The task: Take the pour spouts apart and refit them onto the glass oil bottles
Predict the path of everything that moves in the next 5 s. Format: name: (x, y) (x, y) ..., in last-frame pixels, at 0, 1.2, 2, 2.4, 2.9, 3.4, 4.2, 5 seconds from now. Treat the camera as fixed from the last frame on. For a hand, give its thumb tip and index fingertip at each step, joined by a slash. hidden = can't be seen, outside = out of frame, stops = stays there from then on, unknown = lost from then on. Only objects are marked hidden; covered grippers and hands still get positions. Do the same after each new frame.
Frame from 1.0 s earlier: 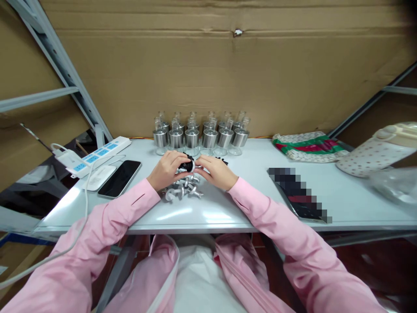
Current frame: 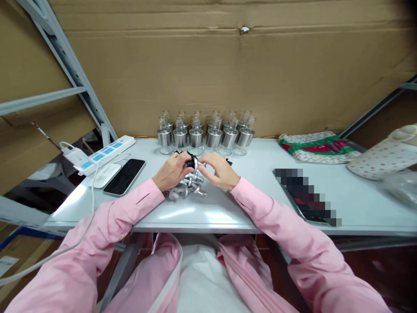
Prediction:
silver pour spout body: (197, 163) (222, 136) (204, 148) (189, 171) hidden hidden hidden hidden
black round spout stopper: (190, 162) (171, 142) (174, 160) hidden hidden hidden hidden hidden
pile of silver spout bodies: (188, 185) (188, 185) (188, 185) (188, 185) (183, 183) (184, 187) (181, 188) (178, 183)
left hand: (192, 170)/(193, 163) (169, 145)/(165, 144) (172, 161)/(175, 159) (188, 177)/(191, 158) (190, 192)/(197, 161) (192, 180)/(196, 160) (185, 165)/(189, 153) (175, 152)/(177, 147)
right hand: (197, 166)/(198, 168) (229, 144)/(221, 142) (209, 152)/(204, 150) (191, 176)/(190, 174) (185, 204)/(184, 163) (182, 205)/(177, 174) (181, 207)/(175, 178) (172, 211)/(161, 190)

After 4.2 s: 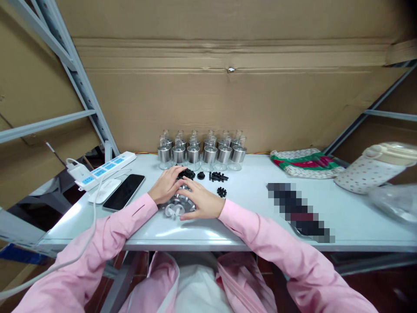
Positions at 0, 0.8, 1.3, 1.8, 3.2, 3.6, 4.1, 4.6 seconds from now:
left hand: (183, 180)/(187, 169) (174, 168)/(176, 163) (176, 170)/(178, 166) (176, 174)/(178, 172) (189, 188)/(193, 179) (192, 193)/(194, 184) (191, 193)/(197, 183) (189, 190)/(196, 182)
right hand: (179, 223)/(173, 193) (170, 227)/(160, 205) (178, 204)/(173, 188) (203, 192)/(203, 192) (206, 181)/(199, 178) (205, 180)/(197, 178) (201, 179)/(196, 177) (200, 179)/(197, 178)

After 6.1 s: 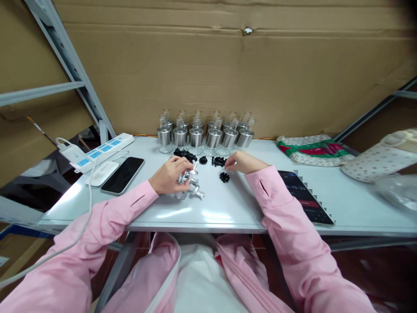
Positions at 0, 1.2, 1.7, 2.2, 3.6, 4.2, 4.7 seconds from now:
silver pour spout body: (194, 169) (194, 171) (196, 172) (198, 172) (201, 172) (202, 172) (210, 152)
small black spout tip: hidden (210, 173) (205, 168) (205, 165) (209, 168) (209, 168) hidden
left hand: (187, 179)/(192, 173) (188, 179)/(193, 175) (188, 180)/(194, 175) (190, 181)/(197, 176) (191, 180)/(201, 176) (191, 179)/(201, 175) (183, 155)/(190, 150)
right hand: (227, 168)/(225, 170) (211, 174)/(208, 176) (203, 169)/(207, 170) (205, 171)/(206, 163) (210, 171)/(200, 167) (212, 171)/(202, 167) (217, 151)/(214, 148)

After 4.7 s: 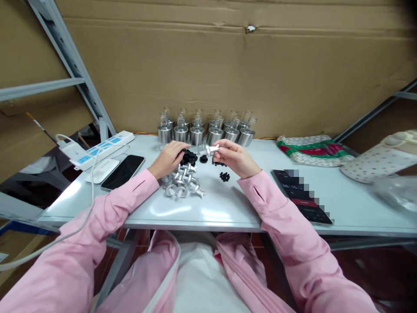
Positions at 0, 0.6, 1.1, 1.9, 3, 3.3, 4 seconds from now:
silver pour spout body: (211, 150) (214, 146) (214, 147) (203, 158) (211, 158) (210, 160) (205, 166)
black round spout stopper: hidden (186, 159) (186, 156) (202, 168) (198, 161) (198, 163) (198, 166)
left hand: (184, 154)/(191, 149) (185, 156)/(189, 157) (189, 157)/(177, 156) (201, 175)/(197, 165) (194, 165)/(194, 158) (195, 167)/(195, 161) (196, 171)/(194, 166)
right hand: (218, 150)/(215, 147) (221, 147)/(219, 144) (219, 151)/(225, 149) (204, 168)/(202, 167) (215, 158)/(216, 156) (213, 162)/(213, 159) (209, 168)/(209, 164)

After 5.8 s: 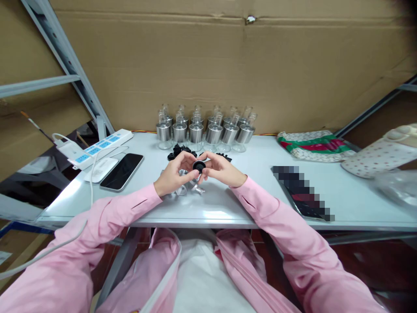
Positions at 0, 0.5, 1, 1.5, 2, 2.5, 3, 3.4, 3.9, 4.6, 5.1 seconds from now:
silver pour spout body: (200, 171) (198, 177) (197, 180) (196, 181) (195, 173) (195, 162) (194, 163) (192, 169) (187, 169) stops
black round spout stopper: (199, 166) (197, 171) (196, 175) (196, 176) (194, 168) (196, 167) (193, 170) (191, 174) (187, 171) stops
left hand: (200, 173)/(195, 163) (196, 179)/(193, 166) (195, 181)/(188, 170) (194, 184)/(186, 174) (191, 175)/(190, 165) (194, 172)/(196, 163) (194, 174)/(198, 166) (191, 178)/(197, 169) (187, 174)/(193, 167) stops
right hand: (198, 173)/(198, 164) (201, 179)/(198, 169) (199, 182)/(198, 172) (199, 183)/(199, 174) (199, 175)/(193, 165) (200, 172)/(200, 164) (197, 173)/(200, 169) (195, 174)/(198, 172) (227, 146)/(226, 148) (229, 159)/(227, 159) (225, 160)/(225, 161)

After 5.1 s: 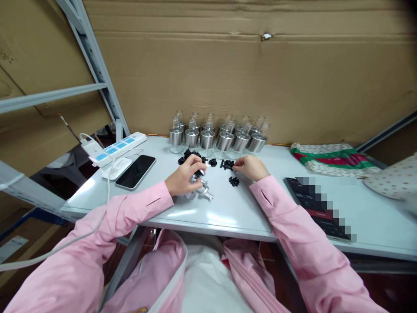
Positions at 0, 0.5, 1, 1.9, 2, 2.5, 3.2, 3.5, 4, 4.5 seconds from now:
silver pour spout body: (199, 172) (199, 172) (200, 175) (202, 178) stops
black spout lever: (233, 167) (228, 163) (210, 175) (211, 176) (210, 177) (210, 175) (211, 175) (212, 176) stops
left hand: (197, 178)/(206, 173) (195, 176)/(204, 172) (204, 180)/(204, 174) (209, 187)/(203, 175) (209, 188)/(202, 174) (208, 190)/(200, 178) (209, 186)/(199, 178) (211, 191)/(199, 181) (211, 195)/(199, 181) (210, 190)/(200, 181)
right hand: (235, 168)/(235, 168) (230, 163)/(231, 164) (213, 175)/(215, 174) (212, 178)/(211, 171) (212, 181)/(210, 172) (211, 176)/(208, 171) (212, 178)/(208, 169) (211, 183)/(210, 173) stops

